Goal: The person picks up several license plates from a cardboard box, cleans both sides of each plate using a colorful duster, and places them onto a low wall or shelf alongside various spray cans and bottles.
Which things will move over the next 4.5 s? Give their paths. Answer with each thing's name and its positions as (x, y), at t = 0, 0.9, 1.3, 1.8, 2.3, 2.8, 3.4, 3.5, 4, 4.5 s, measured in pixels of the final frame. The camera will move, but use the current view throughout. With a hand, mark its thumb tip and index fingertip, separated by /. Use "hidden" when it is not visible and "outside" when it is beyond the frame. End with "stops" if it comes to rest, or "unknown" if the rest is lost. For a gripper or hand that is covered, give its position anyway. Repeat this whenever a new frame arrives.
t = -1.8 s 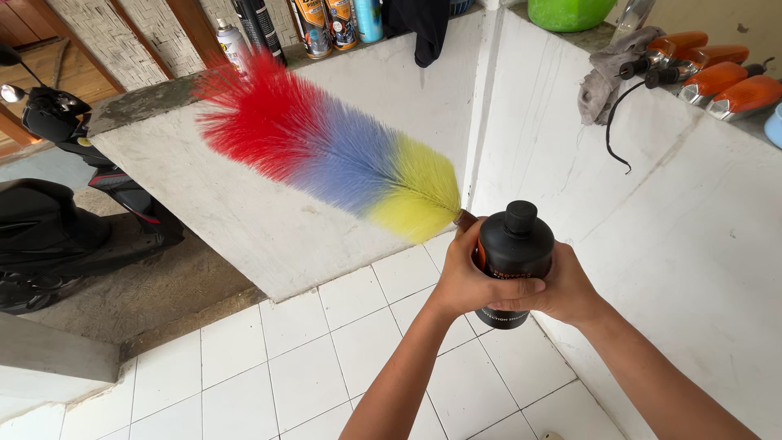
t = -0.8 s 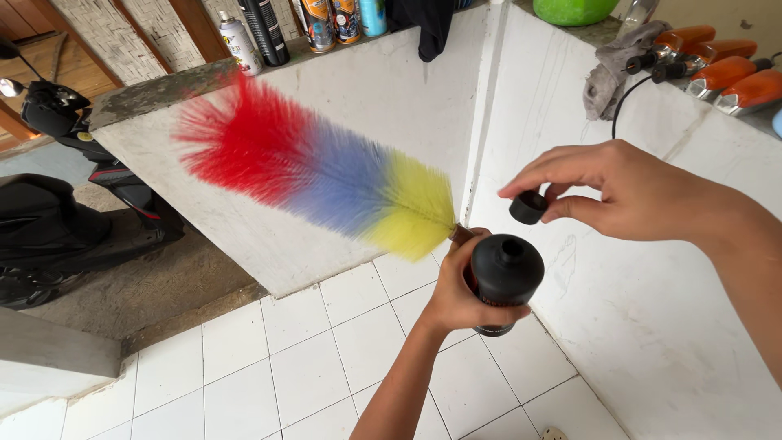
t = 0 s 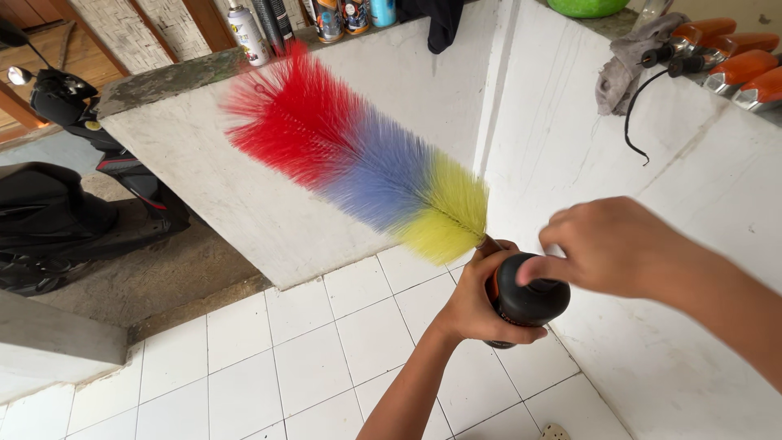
red, blue and yellow duster: (373, 169) (346, 186) (367, 179) (318, 192) (250, 236) (58, 146) (122, 149) (121, 144) (173, 108) (480, 10)
black bottle with orange label: (523, 297) (478, 295) (491, 293) (521, 218) (424, 166) (207, 89) (190, 46) (193, 46) (189, 34) (189, 34)
small black bottle cap: (544, 277) (478, 263) (493, 234) (546, 150) (405, 125) (173, 48) (175, 13) (181, 18) outside outside
left hand: (536, 337)/(531, 267) (513, 326)/(499, 263) (498, 325)/(504, 271) (510, 253)/(479, 215) (438, 207)/(409, 188) (245, 132)/(227, 131) (241, 187)/(226, 158) (242, 188)/(229, 159) (289, 164)/(275, 134) (527, 201)/(551, 153)
right hand: (532, 275)/(577, 265) (506, 283)/(485, 265) (483, 267)/(468, 249) (478, 210)/(467, 194) (428, 253)/(405, 152) (296, 190)/(291, 126) (234, 101)/(246, 65) (233, 101)/(249, 66) (291, 137)/(290, 152) (586, 142)/(533, 155)

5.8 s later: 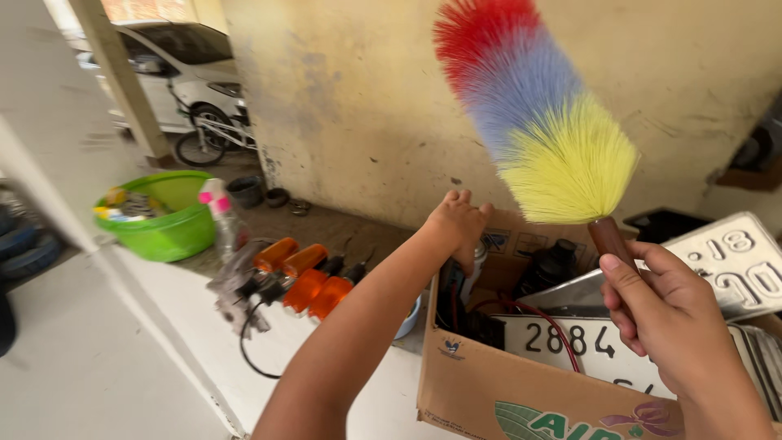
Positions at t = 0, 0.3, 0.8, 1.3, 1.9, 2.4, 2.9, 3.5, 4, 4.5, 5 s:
red, blue and yellow duster: (538, 112) (535, 125) (590, 90) (284, 304) (273, 372) outside outside outside outside outside (204, 425)
white spray paint can: (473, 266) (463, 272) (456, 217) outside outside outside outside outside outside outside outside
left hand: (462, 275)/(479, 212) (444, 282)/(454, 247) (449, 219)/(427, 154) outside/(220, 426) outside outside outside outside outside outside outside
right hand: (609, 261)/(601, 250) (596, 274)/(590, 267) (606, 285)/(607, 275) outside outside outside outside outside outside outside outside

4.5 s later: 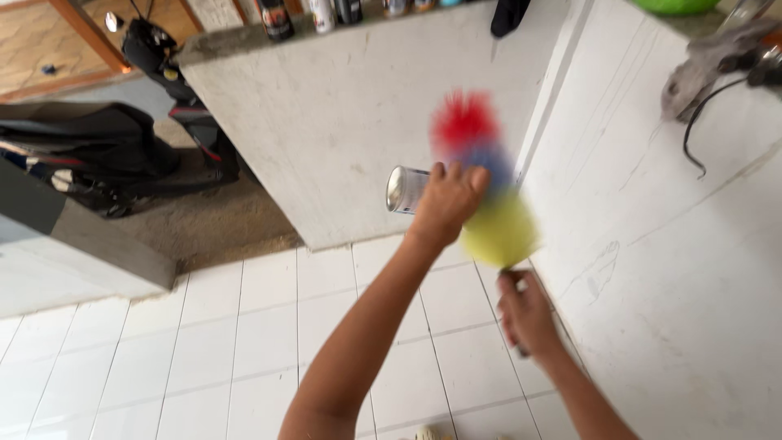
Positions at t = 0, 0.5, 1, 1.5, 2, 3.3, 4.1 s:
red, blue and yellow duster: (487, 183) (632, 136) (538, 162) (456, 225) (469, 235) (414, 199) (451, 66)
white spray paint can: (418, 192) (455, 235) (494, 298) (474, 305) (461, 294) (376, 263) (356, 104)
left hand: (450, 201)/(470, 177) (468, 249)/(423, 215) (500, 309)/(456, 285) (490, 312)/(453, 291) (462, 283)/(408, 268) (353, 274)/(371, 252) (336, 105)/(317, 126)
right hand: (508, 275)/(507, 280) (584, 260)/(588, 260) (539, 309)/(542, 298) (513, 334)/(520, 326) (518, 329)/(522, 330) (459, 308)/(467, 304) (467, 162)/(471, 165)

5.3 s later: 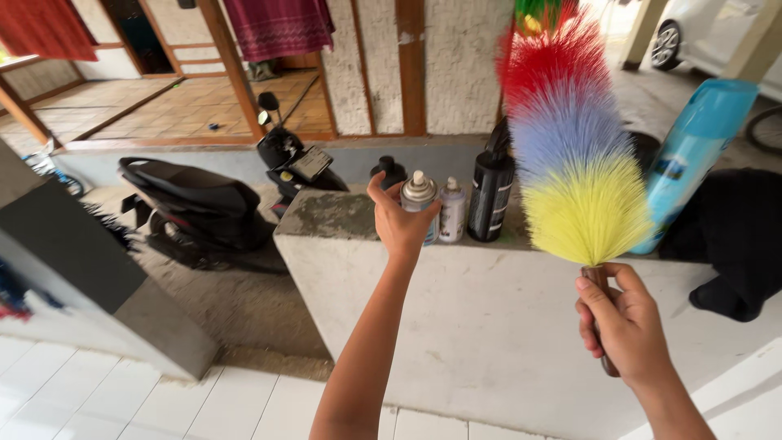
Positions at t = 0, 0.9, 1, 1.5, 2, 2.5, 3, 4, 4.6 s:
red, blue and yellow duster: (572, 147) (554, 142) (550, 141) (576, 159) outside outside outside hidden hidden
left hand: (437, 203)/(382, 175) (429, 239)/(404, 224) (429, 237)/(405, 223) (439, 240)/(411, 224) (600, 354)/(569, 318) outside unknown
right hand: (581, 284)/(583, 281) (555, 268)/(559, 268) (548, 267)/(552, 267) (549, 292)/(552, 294) outside outside unknown

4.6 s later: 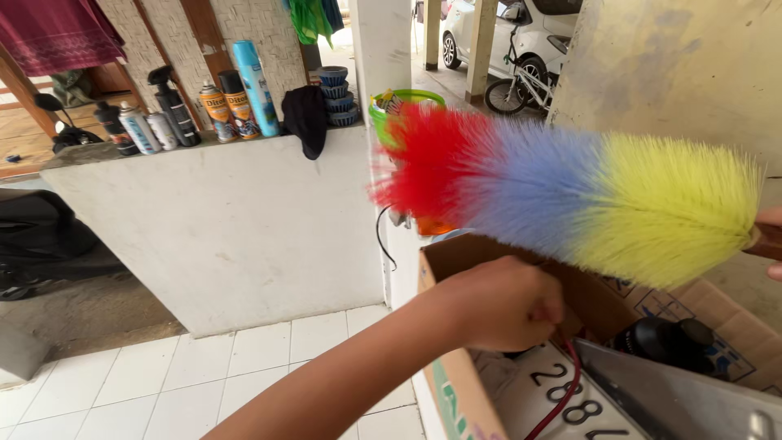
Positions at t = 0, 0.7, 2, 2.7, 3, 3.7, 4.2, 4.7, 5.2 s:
red, blue and yellow duster: (562, 193) (559, 148) (194, 136) (253, 262) (239, 315) (265, 262) (291, 213) (281, 249) (264, 209)
black tire polish bottle with red label: (666, 342) (618, 305) (113, 336) (62, 345) (78, 351) (167, 394) (168, 330) (180, 304) (189, 281)
left hand: (542, 328)/(540, 328) (628, 301)/(650, 234) (149, 266)/(143, 277) (91, 299)/(86, 316) (116, 306)/(106, 319) (126, 377)/(137, 322) (215, 339)/(203, 326) (213, 315)/(206, 313) (219, 307)/(204, 276)
right hand: (671, 210)/(663, 166) (747, 256)/(744, 210) (292, 206)/(324, 213) (265, 375)/(271, 363) (244, 421)/(253, 406) (206, 425)/(244, 383) (289, 317)/(299, 326) (293, 302)/(298, 323) (278, 273)/(280, 290)

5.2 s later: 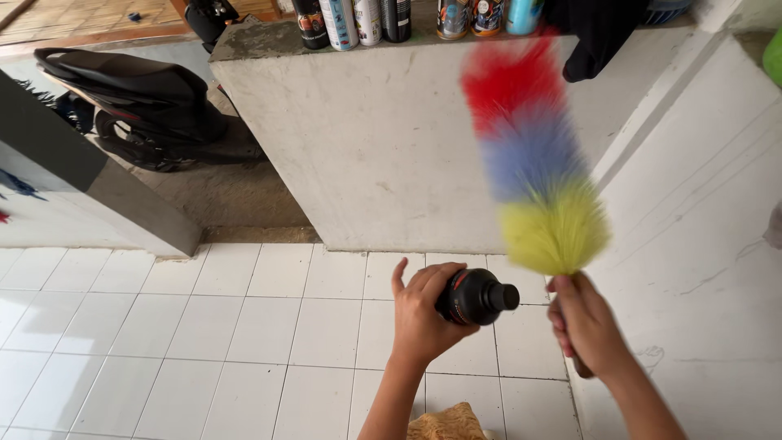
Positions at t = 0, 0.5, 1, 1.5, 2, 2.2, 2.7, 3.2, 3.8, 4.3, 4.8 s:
red, blue and yellow duster: (538, 165) (545, 190) (534, 200) (461, 184) (462, 182) (566, 151) (562, 161) (520, 175) (502, 203) (531, 177) (481, 191)
black tire polish bottle with red label: (470, 297) (464, 286) (454, 280) (440, 268) (451, 261) (450, 265) (423, 246) (425, 253) (436, 253) (450, 264) (458, 275)
left hand: (477, 318)/(462, 271) (464, 296)/(466, 261) (460, 278)/(457, 255) (471, 293)/(454, 259) (472, 288)/(455, 259) (460, 282)/(449, 260) (379, 232)/(421, 225) (389, 235)/(414, 233) (403, 229)/(440, 232) (431, 244)/(454, 248) (463, 265)/(468, 255)
right hand: (563, 282)/(549, 299) (548, 266)/(553, 286) (563, 299)/(555, 313) (517, 314)/(506, 286) (504, 302)/(504, 292) (546, 293)/(547, 273) (550, 301)/(534, 298) (517, 298)/(516, 279) (499, 323)/(506, 313) (543, 309)/(529, 304) (526, 309)/(517, 291)

